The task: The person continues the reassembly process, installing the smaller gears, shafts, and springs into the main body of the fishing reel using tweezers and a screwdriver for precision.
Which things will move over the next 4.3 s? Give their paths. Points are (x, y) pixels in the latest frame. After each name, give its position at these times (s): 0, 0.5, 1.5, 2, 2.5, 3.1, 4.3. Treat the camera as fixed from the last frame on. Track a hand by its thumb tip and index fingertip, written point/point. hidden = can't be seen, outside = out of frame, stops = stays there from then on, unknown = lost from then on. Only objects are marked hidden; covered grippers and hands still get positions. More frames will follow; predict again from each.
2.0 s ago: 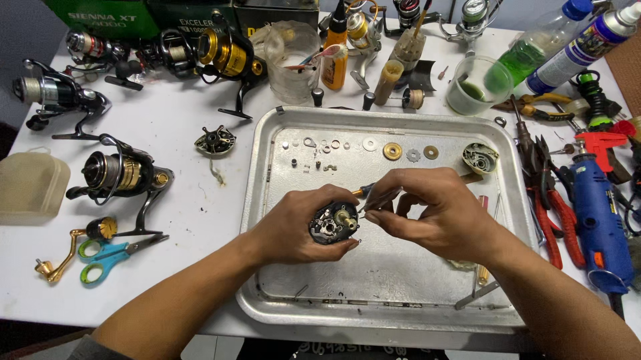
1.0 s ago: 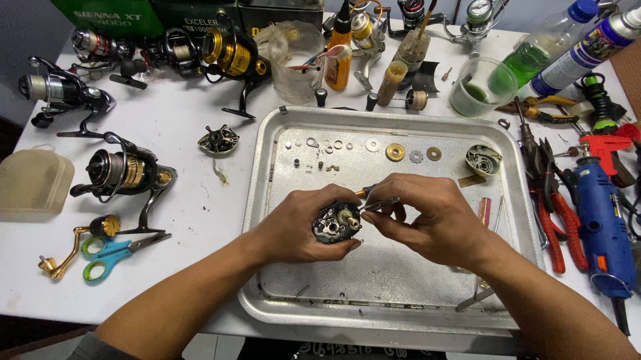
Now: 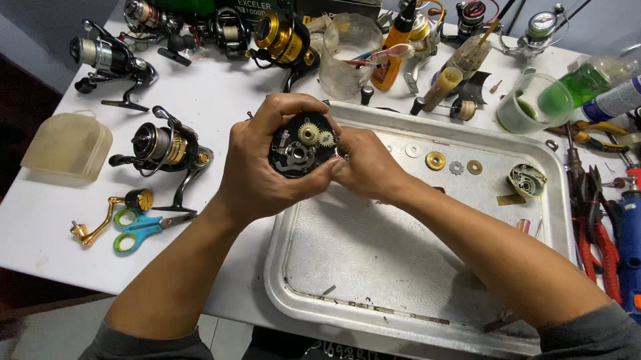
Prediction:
black fishing reel body: (302, 145) (312, 151) (329, 166) (351, 189) (340, 164) (353, 179) (356, 180)
metal tweezers: hidden hidden (381, 135) (432, 192) (403, 201) (393, 239) (393, 239)
black and orange screwdriver: (437, 190) (437, 190) (437, 190) (437, 190) (437, 190) (419, 199) (438, 183)
brass drive shaft: (309, 133) (321, 141) (345, 161) (365, 189) (348, 152) (368, 172) (373, 174)
small off-white gear: (309, 134) (319, 140) (338, 157) (360, 182) (347, 155) (359, 171) (361, 171)
left hand: (339, 162)/(321, 108) (347, 169)/(333, 116) (361, 185)/(350, 138) (379, 210)/(375, 164) (367, 180)/(356, 136) (378, 194)/(370, 153) (378, 193)/(370, 157)
right hand: (334, 165)/(334, 163) (317, 172)/(313, 146) (363, 149)/(369, 146) (395, 196)/(407, 179) (404, 226)/(408, 221) (421, 205)/(425, 190) (416, 183)/(417, 168)

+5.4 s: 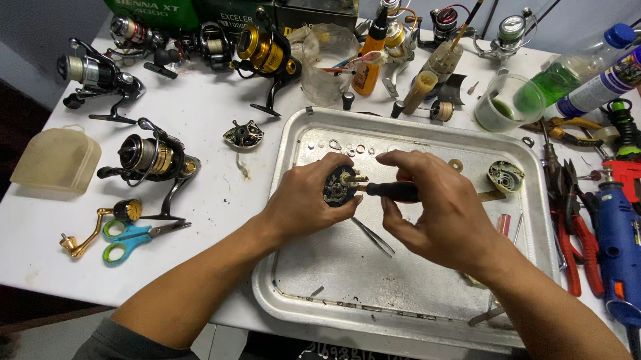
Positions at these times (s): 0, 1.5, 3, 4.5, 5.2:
black fishing reel body: (340, 186) (325, 169) (297, 151) (341, 194) (347, 196)
black and orange screwdriver: (389, 190) (409, 170) (402, 202) stops
brass drive shaft: (356, 179) (339, 157) (308, 138) (358, 187) (396, 166)
small off-white gear: (346, 178) (331, 160) (302, 141) (350, 186) (383, 174)
left hand: (360, 200)/(351, 165) (350, 183)/(338, 152) (324, 162)/(308, 122) (367, 210)/(368, 166) (367, 218)/(365, 173)
right hand: (387, 201)/(382, 160) (417, 166)/(400, 165) (302, 185)/(308, 190) (366, 193)/(367, 174) (404, 166)/(398, 156)

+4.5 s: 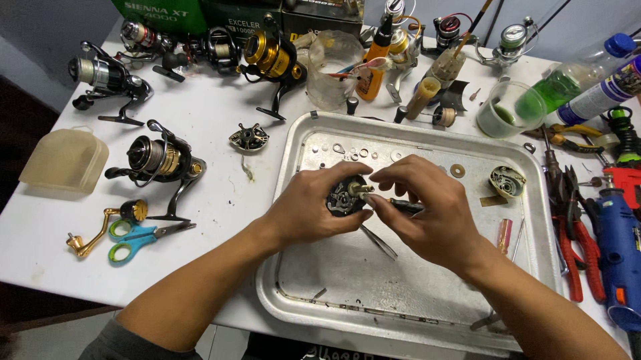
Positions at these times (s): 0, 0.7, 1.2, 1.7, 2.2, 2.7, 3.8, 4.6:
black fishing reel body: (346, 196) (351, 198) (355, 219) (345, 232) (339, 231) stops
brass drive shaft: (363, 189) (402, 169) (433, 153) (432, 157) (414, 165) (381, 180) (420, 155) (451, 150)
small off-white gear: (355, 188) (387, 177) (418, 161) (416, 165) (399, 173) (368, 185) (406, 160) (431, 156)
thin metal retainer plate: hidden (383, 177) (414, 162) (411, 166) (395, 173) (365, 186) (362, 184) hidden
left hand: (370, 212)/(372, 169) (371, 220)/(368, 176) (368, 244)/(372, 203) (346, 262)/(357, 214) (366, 249)/(366, 194) (368, 198)/(369, 166) (365, 193)/(368, 168) (371, 184)/(370, 168)
right hand: (370, 196)/(372, 177) (407, 170)/(402, 159) (449, 149)/(436, 141) (445, 155)/(432, 147) (425, 163)/(413, 156) (395, 180)/(383, 173) (424, 150)/(421, 143) (441, 141)/(440, 137)

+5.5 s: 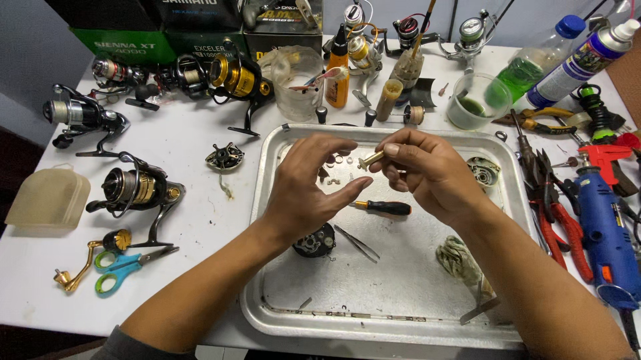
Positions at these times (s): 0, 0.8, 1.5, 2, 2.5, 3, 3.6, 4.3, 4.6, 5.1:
brass drive shaft: (374, 158) (376, 154) (382, 179) stops
small off-white gear: (363, 163) (339, 163) (339, 165) (341, 167) (345, 171) (353, 185) (360, 178) stops
crumpled stained rag: (458, 260) (458, 260) (458, 260) (458, 260) (458, 260) (458, 260) (458, 260) (458, 260) (458, 260) (381, 177)
left hand: (368, 177)/(356, 142) (344, 174)/(340, 155) (343, 177)/(342, 157) (345, 177)/(343, 158) (348, 181)/(348, 164) (355, 194)/(358, 180) (349, 192)/(353, 169) (338, 164)/(337, 151) (334, 164)/(342, 154) (381, 185)/(394, 168)
right hand: (388, 149)/(378, 148) (393, 143)/(386, 140) (397, 183)/(392, 176) (398, 187)/(396, 182) (396, 181)/(399, 171) (355, 193)/(349, 173) (360, 186)/(361, 170) (371, 183)/(372, 169) (451, 257)/(449, 220) (391, 182)/(389, 170)

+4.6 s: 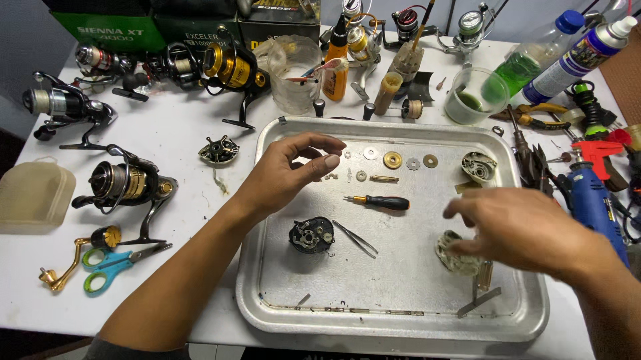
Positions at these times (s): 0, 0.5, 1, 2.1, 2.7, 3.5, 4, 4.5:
black fishing reel body: (311, 236) (311, 236) (311, 236) (311, 236) (311, 236) (311, 233) (332, 250) (337, 264)
crumpled stained rag: (458, 253) (382, 175) (363, 151) (386, 172) (462, 289) stops
left hand: (336, 160)/(344, 150) (388, 182)/(398, 165) (364, 148)/(348, 164) (376, 178)/(383, 168) (314, 273)/(329, 209) (313, 258)/(331, 219) (345, 287)/(348, 227) (358, 306)/(352, 235)
right hand: (450, 254)/(448, 217) (395, 179)/(393, 167) (366, 167)/(375, 133) (397, 183)/(406, 159) (436, 234)/(447, 219) (350, 248)/(347, 219) (360, 275)/(353, 228) (372, 287)/(360, 237)

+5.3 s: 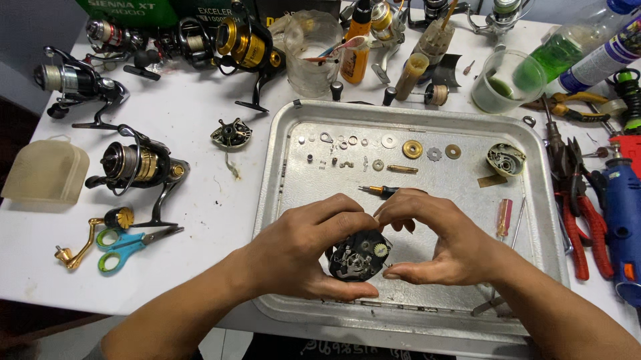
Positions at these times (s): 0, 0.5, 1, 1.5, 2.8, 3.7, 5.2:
black fishing reel body: (358, 255) (357, 247) (357, 243) (358, 239) (357, 235) (362, 213) (349, 224)
left hand: (374, 293)/(378, 227) (372, 278)/(377, 217) (374, 279)/(375, 214) (373, 273)/(374, 208) (377, 272)/(374, 203) (358, 220)/(362, 183) (336, 201)/(379, 206)
right hand: (385, 275)/(376, 227) (382, 262)/(377, 219) (383, 261)/(376, 215) (382, 256)/(376, 211) (382, 253)/(371, 205) (381, 231)/(378, 185) (381, 219)/(379, 199)

